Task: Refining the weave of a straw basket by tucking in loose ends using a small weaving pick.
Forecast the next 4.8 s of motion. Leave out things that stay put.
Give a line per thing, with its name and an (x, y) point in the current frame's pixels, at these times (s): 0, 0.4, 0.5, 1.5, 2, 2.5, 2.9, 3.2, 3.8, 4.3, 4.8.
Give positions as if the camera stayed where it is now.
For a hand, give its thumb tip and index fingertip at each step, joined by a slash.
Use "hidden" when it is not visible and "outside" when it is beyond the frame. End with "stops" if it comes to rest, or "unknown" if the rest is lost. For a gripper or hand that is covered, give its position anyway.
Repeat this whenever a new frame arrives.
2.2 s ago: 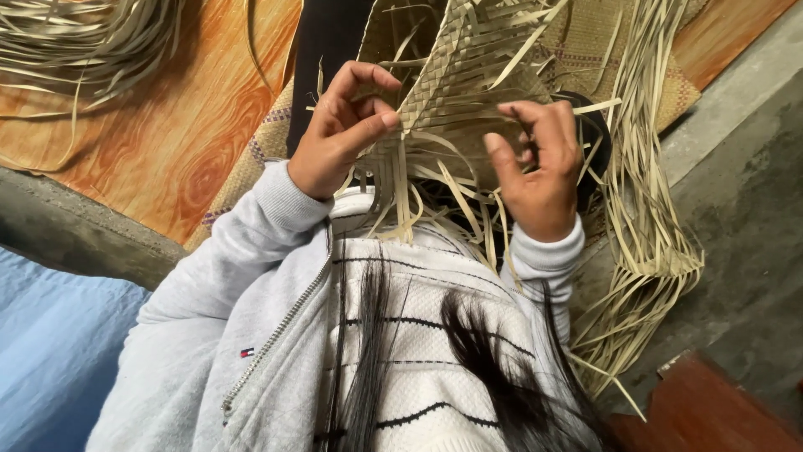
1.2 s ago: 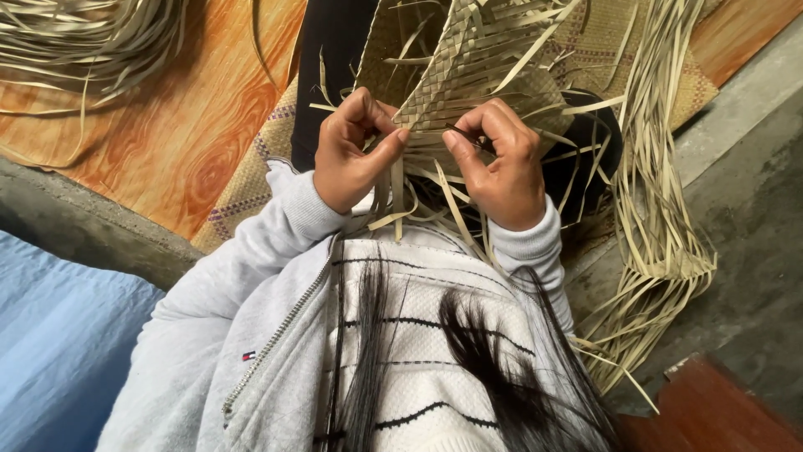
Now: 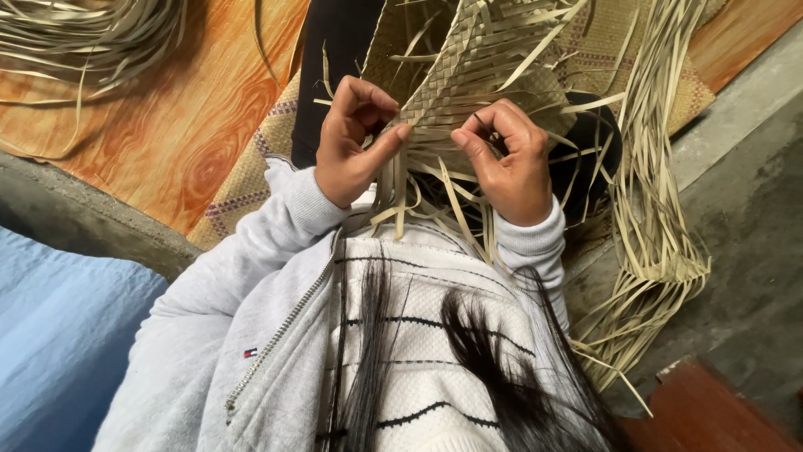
woven straw basket: (464, 78) (459, 77) (458, 78) (461, 87) (452, 87) stops
small thin dark weaving pick: (487, 129) (493, 121) (494, 127) (485, 111) (482, 114) (480, 111) (476, 114) stops
left hand: (406, 131)/(387, 107) (402, 120)/(411, 109) (400, 115)/(411, 113) (406, 114)/(397, 103) (384, 101)/(388, 107) (384, 117)/(377, 101) (387, 114)/(379, 105) (388, 114)/(380, 108) (379, 112)/(381, 106) (377, 115)/(380, 101) (384, 110)/(379, 103)
right hand: (454, 133)/(467, 141) (458, 122)/(469, 133) (459, 116)/(472, 128) (437, 106)/(448, 111) stops

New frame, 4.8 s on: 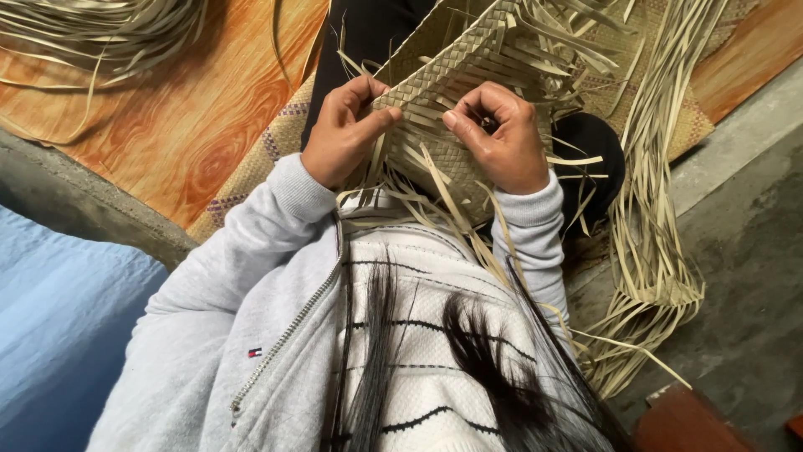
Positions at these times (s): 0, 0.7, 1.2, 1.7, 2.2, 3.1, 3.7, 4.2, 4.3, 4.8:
woven straw basket: (462, 94) (459, 94) (459, 95) (460, 94) (462, 94) (474, 102) (477, 87) (482, 78) stops
small thin dark weaving pick: (486, 122) (488, 120) (488, 123) (488, 125) (499, 131) (489, 162) (479, 136) (480, 135) (480, 135) hidden
left hand: (399, 115)/(394, 107) (398, 116)/(399, 106) (398, 113)/(399, 106) (391, 92)/(398, 103) (400, 107)/(402, 110) (422, 153)/(412, 145) (412, 111)/(395, 106) (413, 99)/(395, 99) stops
right hand: (446, 117)/(458, 124) (449, 116)/(459, 122) (449, 120)/(458, 125) (450, 120)/(458, 128) (458, 127)/(467, 133) (439, 158)/(435, 161) (446, 127)/(465, 113) (450, 128)/(466, 117) (449, 129)/(467, 117) (465, 106)/(483, 111)

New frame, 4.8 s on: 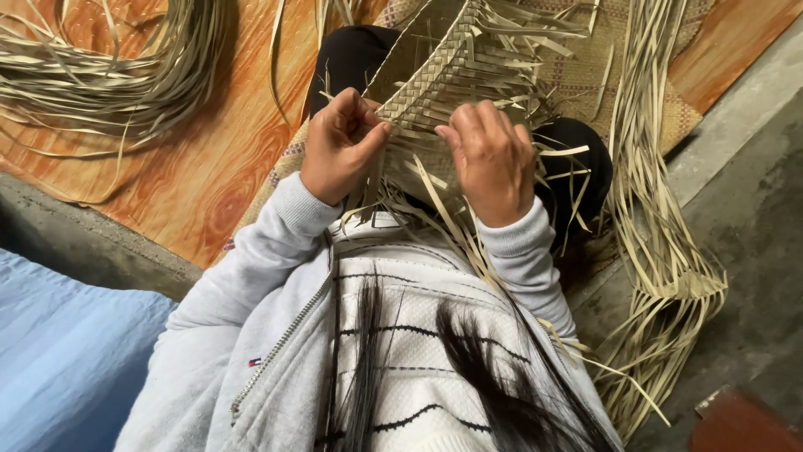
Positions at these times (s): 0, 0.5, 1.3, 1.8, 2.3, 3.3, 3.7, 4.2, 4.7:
woven straw basket: (449, 95) (445, 94) (456, 88) (455, 90) (455, 91) (464, 93) (470, 92) (466, 90) (461, 89)
small thin dark weaving pick: hidden hidden (414, 125) (411, 127) (409, 125) (422, 138) (432, 144) (463, 134) (441, 134)
left hand: (388, 130)/(377, 130) (392, 130)/(376, 135) (393, 129)/(383, 137) (393, 125)/(377, 124) (392, 125)/(379, 132) (406, 130)/(391, 130) (414, 138)/(396, 120) (407, 125)/(397, 124) (412, 133)/(405, 130)
right hand: (439, 127)/(459, 130) (426, 124)/(457, 133) (417, 124)/(447, 132) (418, 127)/(447, 134) (412, 129)/(444, 132) (428, 136)/(452, 143) (432, 146)/(455, 151) (431, 141)/(451, 139) (420, 133)/(430, 128)

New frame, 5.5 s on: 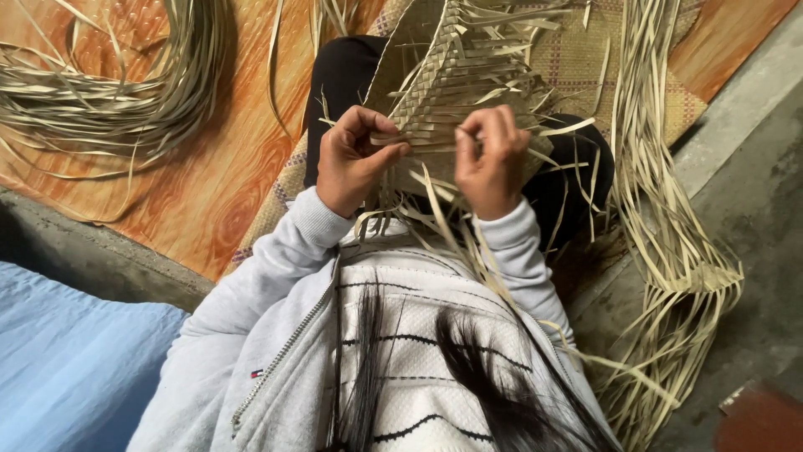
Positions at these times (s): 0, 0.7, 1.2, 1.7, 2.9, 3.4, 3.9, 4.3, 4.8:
small thin dark weaving pick: (472, 137) (428, 147) (486, 146) (500, 143) (457, 139) (455, 138) (458, 139) stops
left hand: (411, 148)/(395, 130) (416, 153)/(394, 140) (418, 154)/(402, 128) (419, 143)/(408, 145) (376, 133)/(392, 139) (390, 141)/(389, 138) (392, 143)/(390, 139) (394, 152)/(390, 141) (396, 142)/(393, 143)
right hand: (454, 133)/(461, 133) (420, 144)/(428, 149) (471, 140)/(480, 145) (490, 138)/(497, 141) (435, 135)/(438, 128) (437, 137)/(446, 139) (439, 139)/(450, 141) stops

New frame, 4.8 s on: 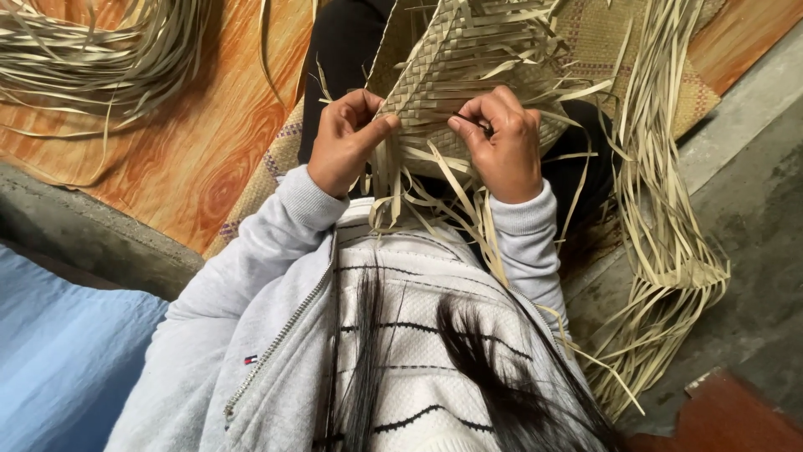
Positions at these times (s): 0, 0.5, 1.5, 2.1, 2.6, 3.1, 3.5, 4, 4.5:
woven straw basket: (464, 75) (468, 76) (478, 77) (460, 82) (484, 117) (485, 140) (516, 132) (562, 162) (575, 234)
small thin dark weaving pick: (469, 119) (470, 120) (468, 122) (447, 113) (427, 105) (533, 104) (615, 103) (714, 101) (668, 197)
left hand: (400, 120)/(396, 120) (402, 113)/(401, 115) (402, 106)/(400, 105) (417, 125)/(414, 115) (439, 129)/(426, 125) (414, 182)/(406, 174) (502, 61)/(513, 53) outside/(535, 50) (499, 186)/(528, 145)
right hand: (449, 120)/(462, 121) (450, 120)/(463, 121) (452, 123)/(463, 123) (462, 93)/(451, 59) (456, 101)/(438, 95) (556, 105)/(558, 108) (621, 91)/(611, 54) (715, 105)/(655, 104) (638, 177)/(645, 126)

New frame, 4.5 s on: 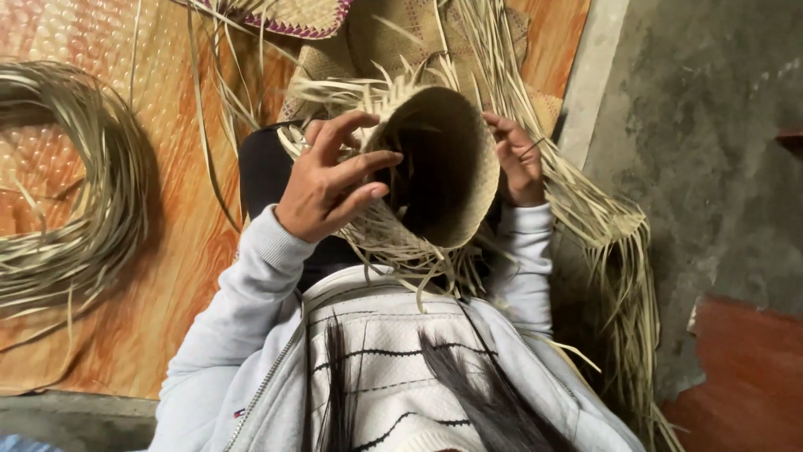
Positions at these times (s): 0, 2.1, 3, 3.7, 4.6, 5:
woven straw basket: (417, 178) (450, 223) (372, 192) (364, 186) (412, 192) (411, 203)
small thin dark weaving pick: (532, 146) (528, 188) hidden hidden hidden hidden
left hand: (388, 188)/(395, 154) (585, 417)/(621, 429) (283, 217)/(289, 232) (236, 170)/(269, 178) (338, 119)/(350, 118) (347, 115)/(355, 128)
right hand: (500, 143)/(488, 110) (518, 194)/(529, 181) (469, 137)/(462, 128) (464, 176)/(453, 165) (654, 120)/(655, 132) (425, 157)/(419, 139)

